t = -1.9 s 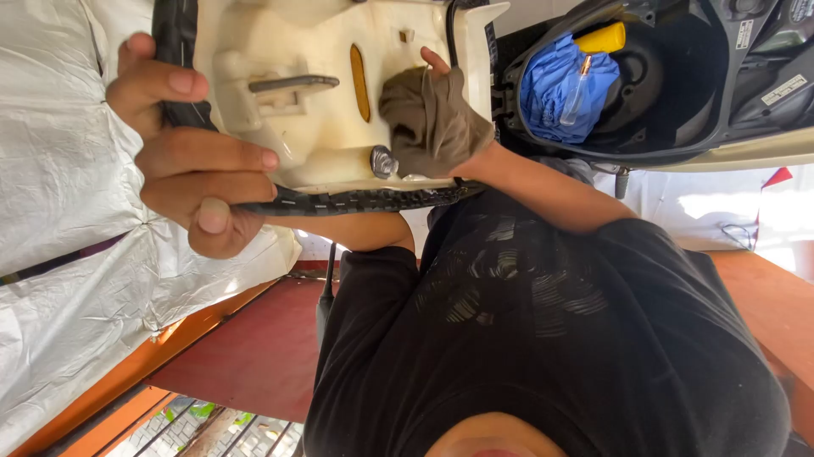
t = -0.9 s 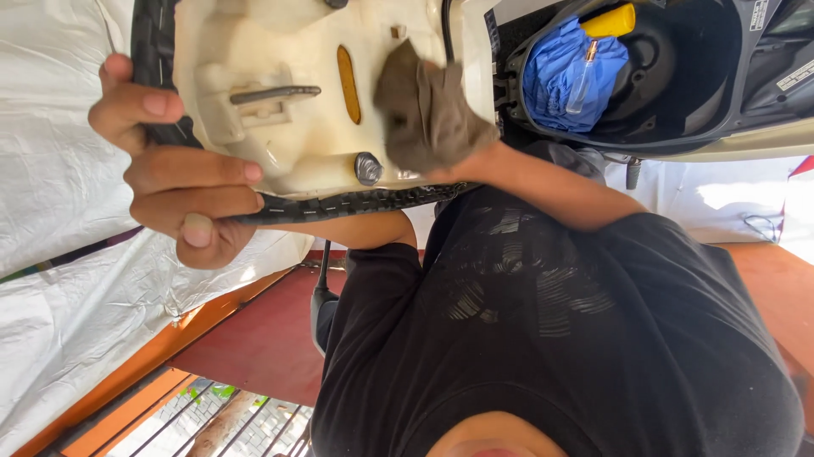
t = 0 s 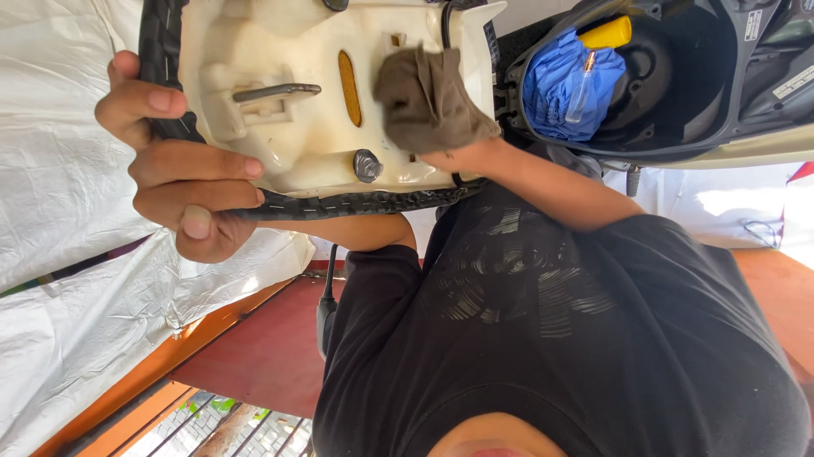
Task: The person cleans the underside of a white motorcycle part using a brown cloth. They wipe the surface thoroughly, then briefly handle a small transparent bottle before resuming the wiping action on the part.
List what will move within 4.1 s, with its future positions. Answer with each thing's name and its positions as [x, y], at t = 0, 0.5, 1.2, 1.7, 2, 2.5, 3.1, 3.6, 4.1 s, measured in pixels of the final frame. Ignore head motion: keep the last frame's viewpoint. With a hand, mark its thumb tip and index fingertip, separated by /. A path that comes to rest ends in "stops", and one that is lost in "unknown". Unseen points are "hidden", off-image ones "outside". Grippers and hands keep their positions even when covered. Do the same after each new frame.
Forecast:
motorcycle seat with white underside: [326, 96] [320, 94] [322, 92] [321, 85] [319, 90] [311, 86] [293, 93] [276, 114] [257, 127]
brown cloth: [432, 102] [431, 112] [408, 46] [406, 44] [424, 97] [427, 136] [387, 86] [403, 77] [422, 167]
left hand: [202, 212]/[268, 185] [187, 210]/[256, 183] [197, 208]/[262, 177] [193, 202]/[257, 173] [197, 201]/[263, 173] [191, 205]/[258, 171] [196, 193]/[262, 156] [217, 201]/[271, 171] [232, 213]/[281, 171]
right hand: [401, 131]/[391, 102] [404, 134]/[399, 102] [388, 88]/[379, 61] [390, 101]/[374, 72] [395, 118]/[388, 92] [400, 174]/[388, 141] [357, 114]/[369, 43] [365, 122]/[334, 69] [360, 150]/[348, 98]

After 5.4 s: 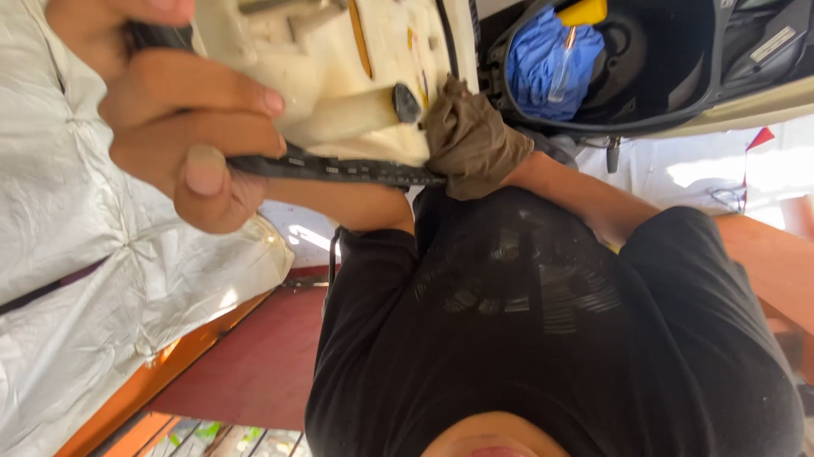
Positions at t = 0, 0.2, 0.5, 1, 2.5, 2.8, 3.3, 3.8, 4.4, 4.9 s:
motorcycle seat with white underside: [333, 61] [336, 66] [340, 67] [332, 64] [335, 70] [341, 74] [340, 68] [346, 71] stops
brown cloth: [473, 142] [469, 148] [488, 127] [482, 131] [460, 65] [463, 80] [466, 87] [472, 85] [465, 72] [463, 64]
left hand: [227, 173]/[288, 122] [218, 190]/[290, 131] [227, 181]/[296, 126] [214, 167]/[285, 121] [235, 172]/[299, 129] [253, 206]/[305, 152] [240, 184]/[290, 148] [242, 188]/[294, 152] [233, 192]/[298, 146] [235, 197]/[290, 157]
right hand: [426, 147]/[424, 117] [441, 112]/[455, 100] [450, 127]/[442, 107] [438, 130]/[436, 95] [427, 94]/[419, 49] [437, 77]/[418, 46] [438, 93]/[426, 72] [444, 99]/[435, 85] [440, 89]/[439, 93] [444, 77]/[441, 92]

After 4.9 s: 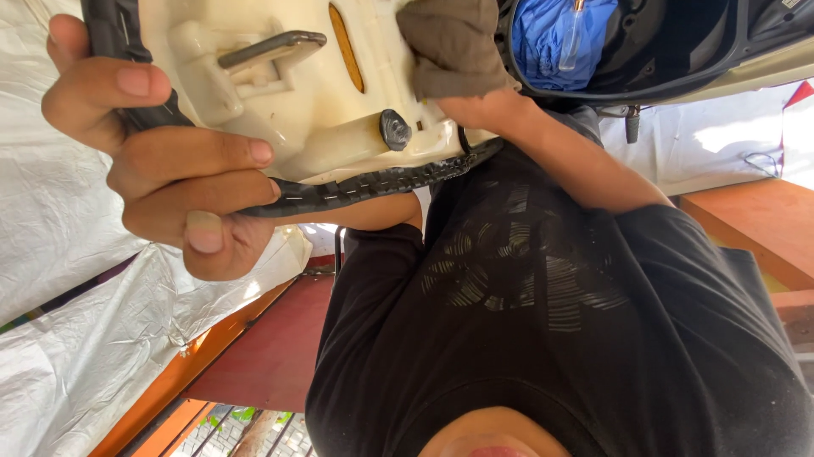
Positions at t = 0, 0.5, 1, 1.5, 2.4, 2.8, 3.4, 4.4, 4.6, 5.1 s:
motorcycle seat with white underside: [318, 70] [321, 70] [324, 71] [323, 74] [315, 75] [314, 79] [288, 64] [316, 81] stops
brown cloth: [453, 46] [453, 47] [458, 45] [455, 42] [452, 50] [446, 51] [432, 49] [461, 63] [453, 49] [451, 50]
left hand: [216, 206]/[272, 160] [220, 206]/[272, 167] [226, 207]/[275, 166] [224, 214]/[279, 172] [205, 218]/[261, 179] [213, 222]/[269, 180] [178, 191]/[235, 164] [199, 245]/[257, 195] [188, 241]/[247, 187] [196, 241]/[249, 199]
right hand: [434, 61]/[432, 78] [428, 56]/[437, 75] [425, 57]/[429, 60] [430, 65]/[426, 61] [428, 75]/[413, 60] [423, 88]/[424, 88] [427, 103]/[418, 89] [434, 108]/[430, 105] [440, 98]/[426, 92] [436, 101]/[425, 90]

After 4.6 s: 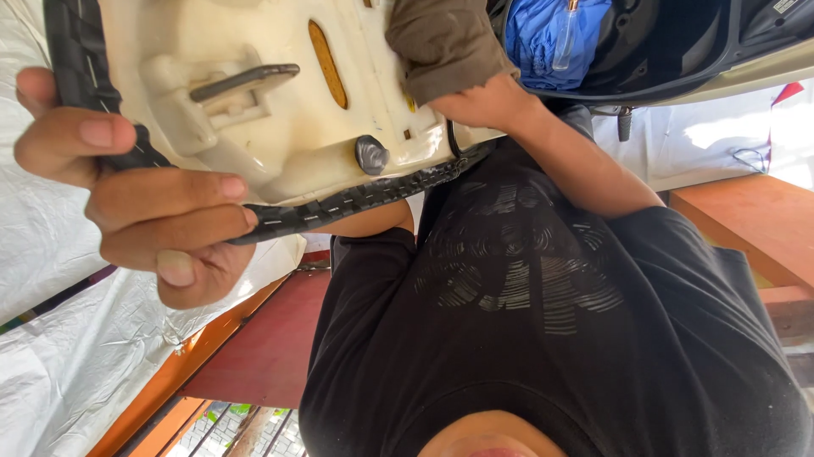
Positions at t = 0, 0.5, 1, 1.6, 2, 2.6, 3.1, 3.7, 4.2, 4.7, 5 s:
brown cloth: [445, 47] [443, 47] [452, 56] [441, 61] [438, 51] [438, 40] [451, 56] [448, 77] [448, 81] [442, 71] [451, 90]
left hand: [173, 258]/[234, 199] [182, 257]/[237, 210] [182, 258]/[236, 213] [176, 275]/[234, 224] [178, 262]/[240, 221] [181, 257]/[229, 211] [185, 251]/[237, 210] [159, 283]/[232, 235] [139, 283]/[234, 220] [142, 272]/[240, 213] [147, 283]/[236, 228]
right hand: [432, 97]/[418, 91] [429, 99]/[417, 89] [431, 107]/[420, 94] [422, 109]/[413, 98] [419, 100]/[414, 98] [427, 84]/[412, 76] [436, 104]/[420, 85] [435, 125]/[421, 103] [430, 120]/[413, 107] [431, 116]/[417, 109] [433, 139]/[423, 131]

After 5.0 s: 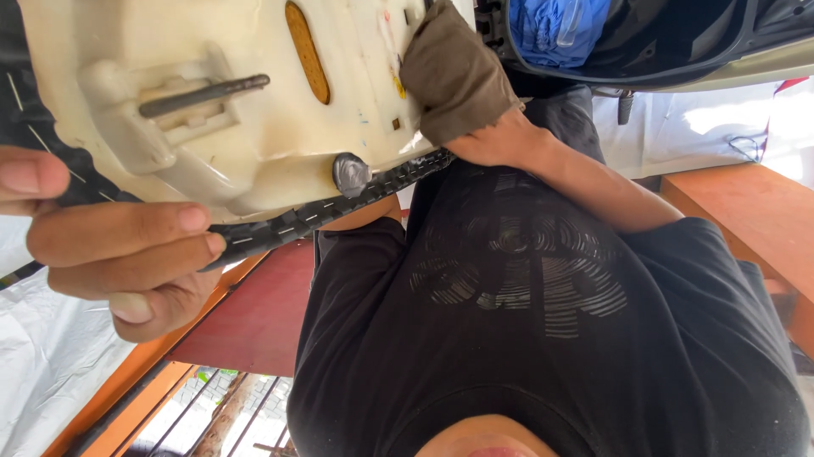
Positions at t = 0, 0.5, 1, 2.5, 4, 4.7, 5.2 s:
motorcycle seat with white underside: [275, 81] [275, 80] [269, 78] [272, 89] [264, 92] [259, 88] [263, 82]
brown cloth: [455, 76] [453, 60] [450, 61] [456, 77] [443, 69] [446, 77] [445, 61]
left hand: [113, 310]/[216, 239] [102, 314]/[220, 241] [98, 312]/[198, 254] [132, 314]/[205, 253] [91, 276]/[111, 270] [118, 275]/[164, 224] [108, 287]/[143, 238]
right hand: [434, 129]/[424, 119] [428, 108]/[419, 90] [426, 110]/[422, 99] [430, 129]/[422, 119] [427, 112]/[414, 89] [434, 117]/[422, 92] [430, 112]/[420, 100]

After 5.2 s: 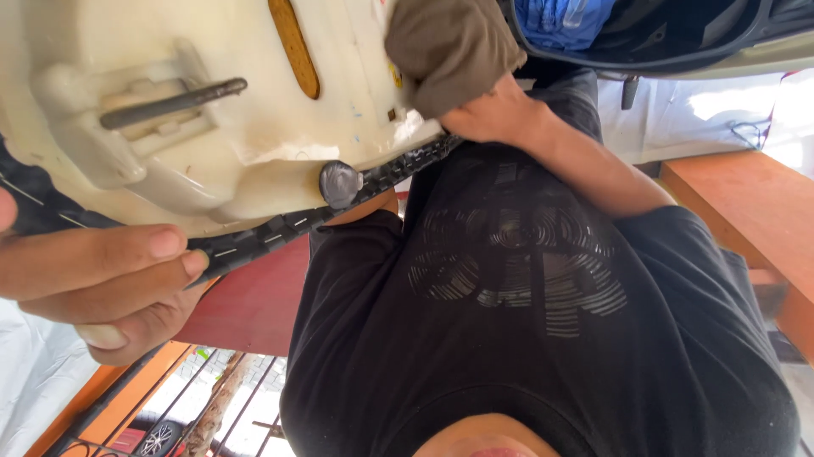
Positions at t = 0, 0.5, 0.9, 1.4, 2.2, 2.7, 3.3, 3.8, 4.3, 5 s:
motorcycle seat with white underside: [258, 80] [263, 82] [267, 84] [269, 91] [274, 85] [272, 92] [254, 72] [245, 64] [264, 73] [295, 69]
brown cloth: [452, 53] [443, 56] [450, 54] [449, 69] [449, 58] [454, 73] [454, 40] [455, 42] [465, 88] [472, 85]
right hand: [434, 108]/[424, 94] [431, 100]/[416, 78] [436, 105]/[420, 81] [434, 105]/[419, 81] [435, 106]/[417, 79] [435, 121]/[423, 76] [435, 103]/[427, 66] [441, 114]/[437, 92] [443, 119]/[434, 86] [440, 107]/[438, 62]

